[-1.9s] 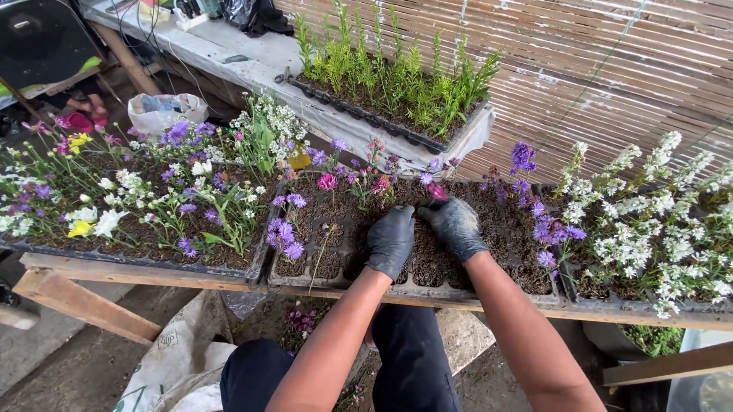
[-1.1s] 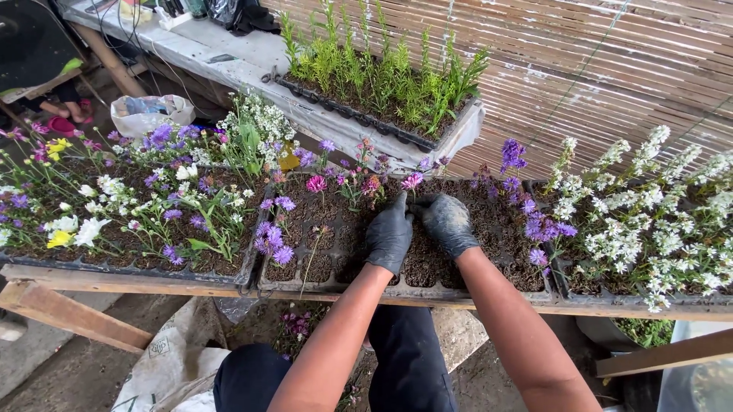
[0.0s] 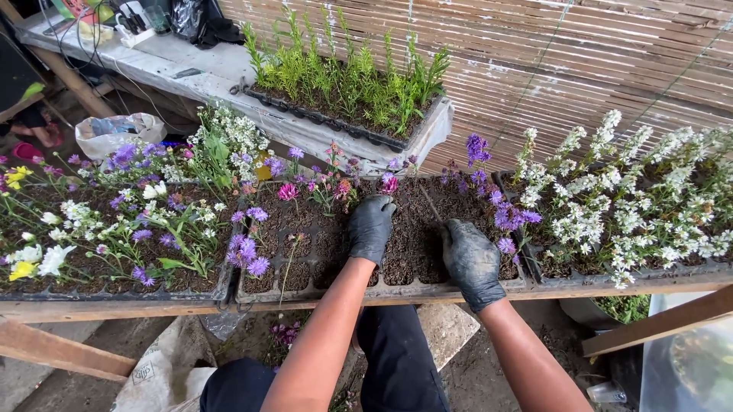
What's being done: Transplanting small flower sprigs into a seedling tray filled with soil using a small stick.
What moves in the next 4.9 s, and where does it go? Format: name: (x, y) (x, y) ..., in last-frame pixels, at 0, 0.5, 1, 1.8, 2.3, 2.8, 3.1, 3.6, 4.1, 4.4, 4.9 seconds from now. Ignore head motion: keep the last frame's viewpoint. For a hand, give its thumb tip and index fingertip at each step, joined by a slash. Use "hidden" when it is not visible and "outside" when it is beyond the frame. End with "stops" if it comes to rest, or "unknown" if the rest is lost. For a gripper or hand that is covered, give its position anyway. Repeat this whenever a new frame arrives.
thin wooden stick: (434, 211) (418, 226) (414, 223) (409, 221) (403, 225) (414, 227) (409, 228) (400, 227) (430, 242) (391, 254) (362, 249)
long-stemmed sprig with faded bloom: (291, 260) (291, 260) (291, 260) (291, 260) (291, 260) (291, 260) (291, 260) (291, 260) (291, 260) (294, 250) (227, 316)
left hand: (394, 204)/(392, 200) (393, 205)/(391, 198) (389, 204)/(388, 197) (391, 211)/(391, 198) (389, 211)/(377, 193) (379, 218)/(373, 198) (381, 217)/(377, 196) (386, 213)/(379, 196) (335, 244)/(337, 251) (279, 277)/(286, 273) (278, 331)/(273, 306)
right hand: (443, 231)/(446, 232) (443, 242)/(434, 232) (429, 240)/(417, 223) (429, 256)/(418, 231) (422, 256)/(410, 234) (437, 265)/(423, 241) (434, 264)/(421, 241) (416, 260)/(407, 236) (445, 273)/(439, 249) (416, 284)/(409, 261) (382, 267)/(375, 254)

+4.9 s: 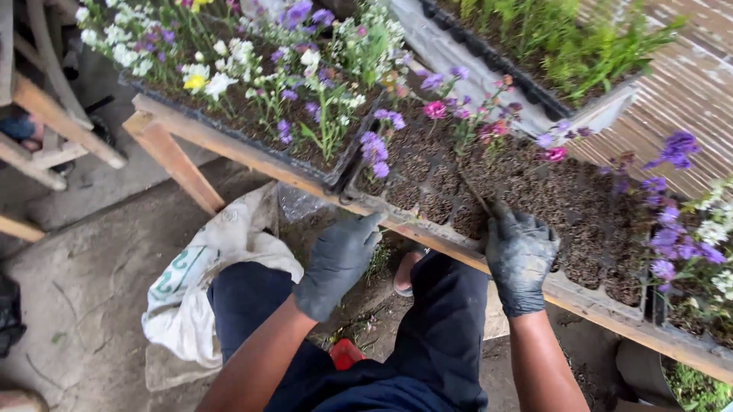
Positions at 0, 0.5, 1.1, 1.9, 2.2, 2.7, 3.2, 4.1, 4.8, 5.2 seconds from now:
thin wooden stick: (478, 197) (494, 206) stops
long-stemmed sprig with faded bloom: (325, 199) (254, 225) (231, 203) (247, 191) (247, 189) (249, 193) (254, 189) (256, 193) (267, 219) (346, 217)
small pink bud sprig: hidden hidden hidden hidden hidden hidden hidden hidden (313, 229) (323, 214)
left hand: (377, 231)/(383, 208) (251, 242)/(246, 238) (229, 210)/(226, 209) (237, 195)/(233, 194) (236, 192)/(233, 191) (240, 196)/(235, 195) (243, 193)/(239, 192) (247, 193)/(243, 193) (265, 228)/(263, 224) (330, 240)/(327, 232)
right hand: (494, 223)/(494, 207) (336, 293)/(340, 286) (306, 271)/(302, 271) (345, 263)/(350, 263) (345, 258)/(348, 260) (341, 260)/(343, 263) (340, 261)/(340, 260) (351, 266)/(356, 272) (321, 262)/(319, 257) (322, 258)/(330, 250)

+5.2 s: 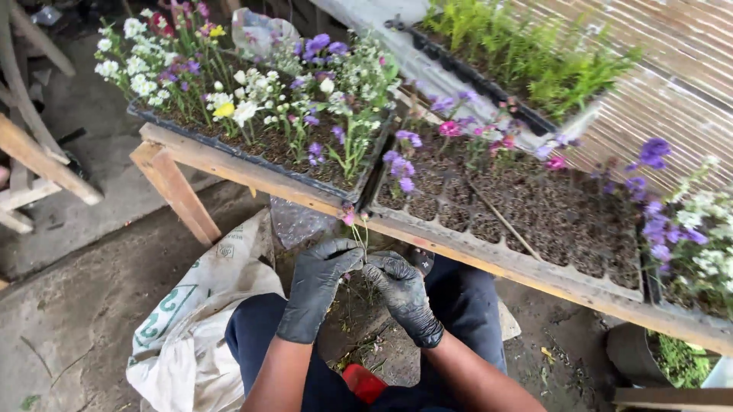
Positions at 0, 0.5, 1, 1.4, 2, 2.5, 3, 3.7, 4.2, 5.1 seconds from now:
long-stemmed sprig with faded bloom: (365, 232) (453, 228) (459, 210) (468, 211) (588, 210) (595, 178) (570, 169) (563, 176) (559, 172) (558, 172)
small pink bud sprig: (354, 229) (442, 222) (452, 207) (459, 208) (583, 211) (594, 174) (569, 163) (561, 170) (554, 166) (551, 167)
left hand: (362, 252)/(355, 246) (435, 256)/(448, 252) (479, 244)/(465, 233) (487, 250)/(475, 236) (571, 227)/(566, 215) (533, 201)/(540, 191) (538, 194)/(540, 186) (537, 191)/(539, 185) (549, 191)/(548, 184) (547, 194)/(548, 185)
right hand: (357, 269)/(362, 262) (450, 271)/(444, 271) (460, 276)/(455, 270) (475, 277)/(471, 274) (561, 225)/(567, 229) (564, 187)/(565, 188) (554, 190)/(554, 186) (550, 192)/(549, 186) (550, 193)/(548, 187) (560, 197)/(560, 191)

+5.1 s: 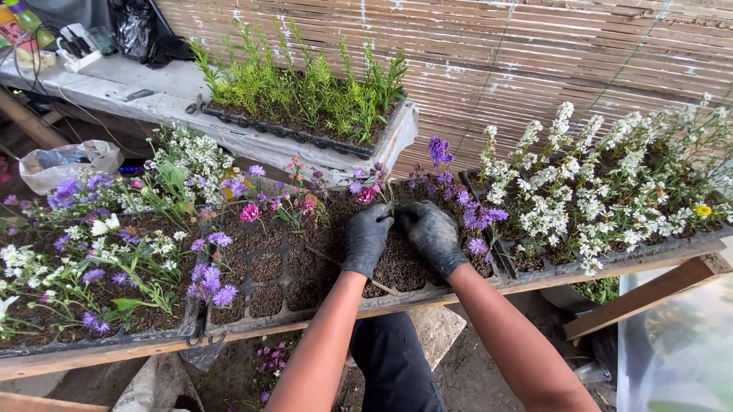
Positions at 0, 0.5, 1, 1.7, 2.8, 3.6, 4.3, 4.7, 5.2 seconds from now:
thin wooden stick: (342, 268) (341, 264) (360, 265) hidden hidden (425, 238) (417, 238) (418, 222) (429, 228)
long-stemmed sprig with faded bloom: (391, 196) (397, 195) (385, 168) (354, 190) (359, 192) (390, 190) stops
small pink bud sprig: (383, 193) (392, 192) (375, 169) (337, 187) (348, 193) (384, 192) (379, 196) (383, 196) (385, 199)
left hand: (394, 217)/(393, 208) (401, 211)/(397, 207) (392, 192)/(384, 188) (362, 215)/(354, 208) (373, 214)/(367, 209) (399, 211)/(396, 207) (390, 214)/(388, 207) (384, 221)/(385, 207) (385, 219)/(385, 205)
right hand: (399, 220)/(399, 214) (380, 277)/(380, 267) (366, 272)/(373, 268) (426, 194)/(425, 193) (394, 225)/(397, 215) (453, 269)/(445, 268) (445, 267)/(434, 251) (442, 258)/(431, 237) (447, 267)/(440, 245)

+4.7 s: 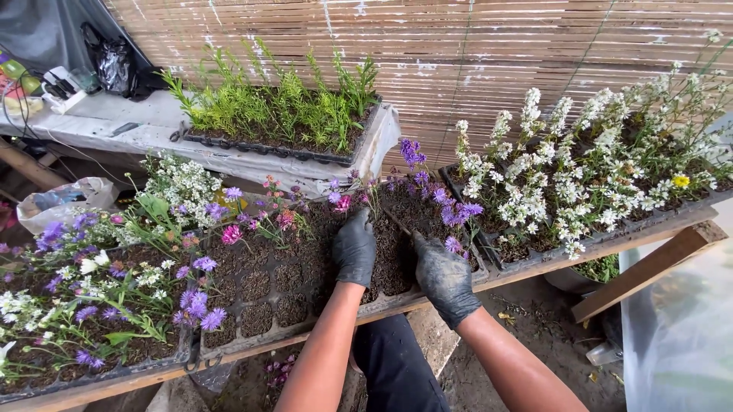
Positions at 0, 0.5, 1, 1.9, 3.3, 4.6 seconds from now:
thin wooden stick: (399, 224) (411, 229) (398, 237) (386, 233) (394, 234) (398, 244)
left hand: (370, 226)/(370, 212) (369, 224)/(369, 210) (370, 227)/(369, 213) (373, 226)/(361, 207) (377, 225)/(370, 207) (366, 210)/(375, 213)
right hand: (428, 257)/(415, 237) (434, 265)/(426, 244) (426, 278)/(416, 253) (404, 273)/(393, 246) (415, 271)/(406, 246) (426, 283)/(414, 254)

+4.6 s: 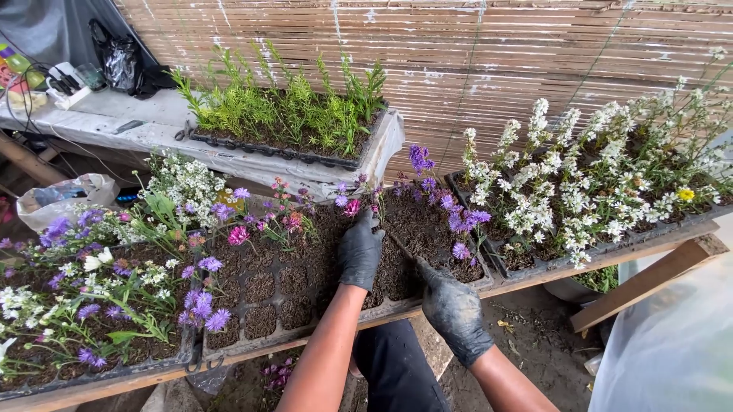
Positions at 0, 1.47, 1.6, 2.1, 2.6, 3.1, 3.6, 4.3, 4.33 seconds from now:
thin wooden stick: (402, 247) hidden hidden hidden hidden hidden (359, 262) (373, 247) (373, 247)
left hand: (371, 213)/(379, 216) (358, 283)/(357, 265) (353, 283)/(354, 268) (350, 286)/(348, 267) (352, 287)/(348, 264) (332, 267)/(329, 252) (338, 249)/(337, 233) (345, 239)/(338, 220) (345, 239)/(338, 220)
right hand: (430, 287)/(418, 258) (452, 245)/(450, 246) (438, 209)/(446, 212) (414, 191)/(422, 189) (416, 203)/(420, 188) (445, 229)/(451, 232) (394, 283)/(381, 266) (398, 275)/(390, 258) (398, 274)/(391, 257)

